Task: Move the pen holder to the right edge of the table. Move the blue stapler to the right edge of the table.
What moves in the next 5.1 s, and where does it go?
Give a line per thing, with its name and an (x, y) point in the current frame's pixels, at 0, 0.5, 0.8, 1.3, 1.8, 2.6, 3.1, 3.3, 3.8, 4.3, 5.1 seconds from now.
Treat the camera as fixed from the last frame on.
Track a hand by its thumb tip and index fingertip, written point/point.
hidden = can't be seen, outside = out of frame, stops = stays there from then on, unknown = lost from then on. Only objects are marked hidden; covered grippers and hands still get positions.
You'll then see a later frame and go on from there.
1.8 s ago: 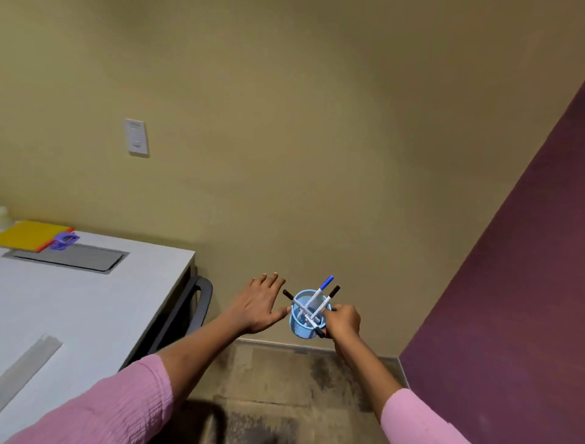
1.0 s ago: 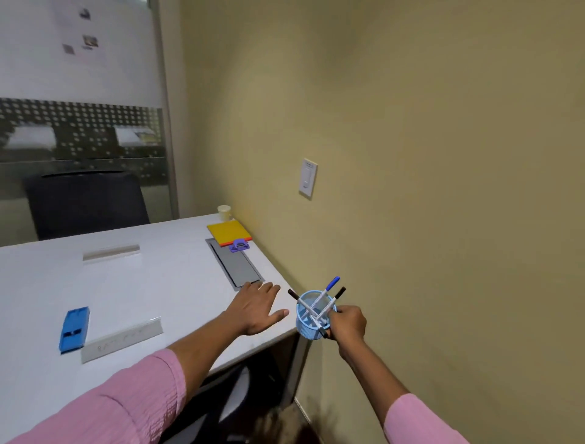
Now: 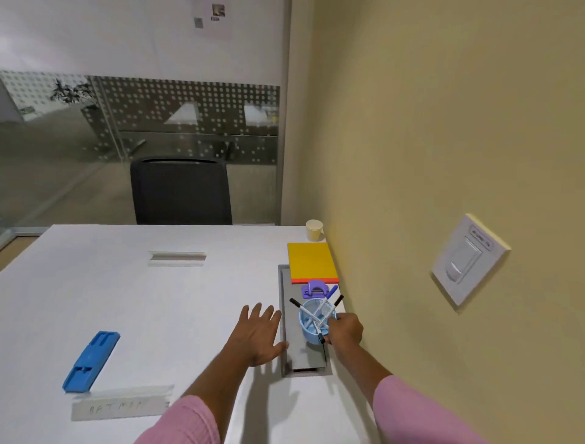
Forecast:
light blue pen holder with markers: (316, 320) (324, 307) stops
blue stapler: (91, 362) (91, 362) (91, 362) (91, 362) (91, 362) (95, 355) (98, 354) (125, 338) (247, 328) (314, 336) (324, 338)
left hand: (286, 340)/(276, 308) (300, 326)/(292, 299) (296, 325)/(287, 300) (250, 325)/(238, 299) (141, 357)/(124, 334) (95, 370)/(72, 360) (97, 366)/(73, 348) (117, 352)/(95, 327) (233, 333)/(218, 309) (304, 341)/(288, 319) (306, 349)/(292, 321)
right hand: (330, 322)/(327, 329) (333, 303)/(330, 307) (332, 303)/(331, 308) (327, 295)/(340, 301) (217, 314)/(223, 293) (110, 350)/(88, 334) (110, 351)/(96, 332) (135, 340)/(130, 317) (254, 336)/(254, 312) (317, 346)/(322, 322) (328, 344)/(332, 323)

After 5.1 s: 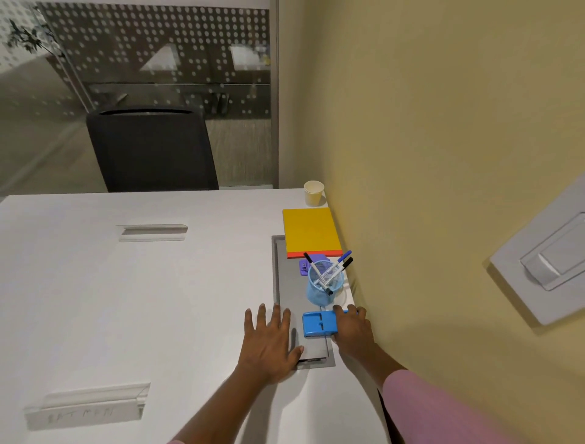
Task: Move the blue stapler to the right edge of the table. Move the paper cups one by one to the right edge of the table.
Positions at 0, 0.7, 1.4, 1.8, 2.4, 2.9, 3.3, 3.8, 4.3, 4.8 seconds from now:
left hand: (304, 343)/(286, 308) (212, 386)/(181, 337) unknown
right hand: (330, 331)/(335, 305) (254, 363)/(269, 336) unknown

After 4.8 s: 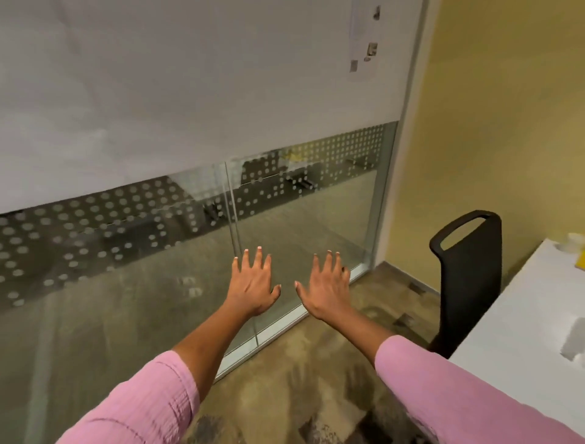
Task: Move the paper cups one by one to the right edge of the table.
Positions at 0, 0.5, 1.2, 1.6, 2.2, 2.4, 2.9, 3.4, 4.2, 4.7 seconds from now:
left hand: (281, 285)/(266, 254) (336, 219)/(330, 198) (423, 184)/(428, 170) (482, 186)/(491, 174) (539, 213)/(556, 207) (551, 220)/(571, 215) (563, 234)/(583, 230) (568, 237)/outside stops
right hand: (296, 282)/(317, 257) (347, 213)/(366, 203) (429, 181)/(452, 179) (486, 183)/(510, 184) (545, 210)/(570, 213) (554, 218)/(577, 221) (574, 235)/(583, 236) (566, 240)/(570, 241) stops

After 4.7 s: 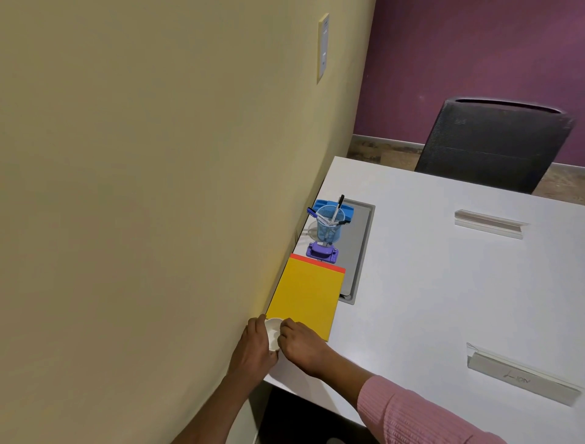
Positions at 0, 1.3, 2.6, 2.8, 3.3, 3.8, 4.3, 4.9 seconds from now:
white paper cup: (273, 334) (367, 335) outside outside outside outside stops
left hand: (279, 350)/(264, 316) (371, 380)/(360, 316) outside outside outside/(560, 368) (575, 421)/(539, 365) (424, 392)/(392, 345) (291, 368)/(270, 327)
right hand: (292, 359)/(291, 349) (392, 346)/(382, 332) outside outside outside outside (469, 381)/(476, 354) (302, 342)/(308, 328)

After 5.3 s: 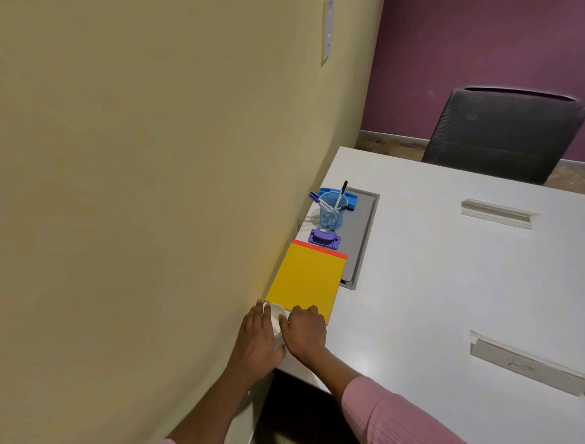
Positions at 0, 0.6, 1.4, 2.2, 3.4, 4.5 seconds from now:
white paper cup: (277, 322) (305, 317) outside hidden outside outside
left hand: (285, 343)/(267, 305) (309, 341)/(286, 294) outside unknown
right hand: (281, 314)/(294, 321) (324, 314)/(329, 330) outside unknown

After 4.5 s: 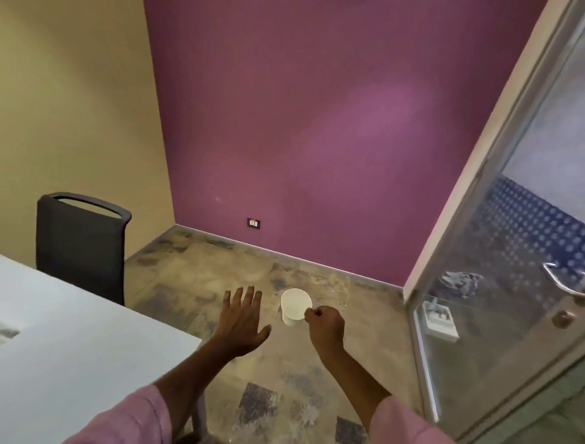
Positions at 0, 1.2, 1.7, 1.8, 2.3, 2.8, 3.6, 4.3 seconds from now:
white paper cup: (295, 307) (176, 178) (105, 170) (96, 171) (62, 172) (14, 189) outside outside
left hand: (272, 325)/(256, 294) (170, 189)/(144, 184) (97, 186)/(62, 181) (88, 190)/(53, 186) (69, 194)/(36, 193) (24, 206)/outside (3, 256)/outside (1, 275)/outside
right hand: (308, 314)/(309, 327) (184, 180)/(195, 178) (115, 172)/(127, 168) (103, 172)/(115, 168) (63, 171)/(73, 167) (14, 187)/(28, 184) outside outside

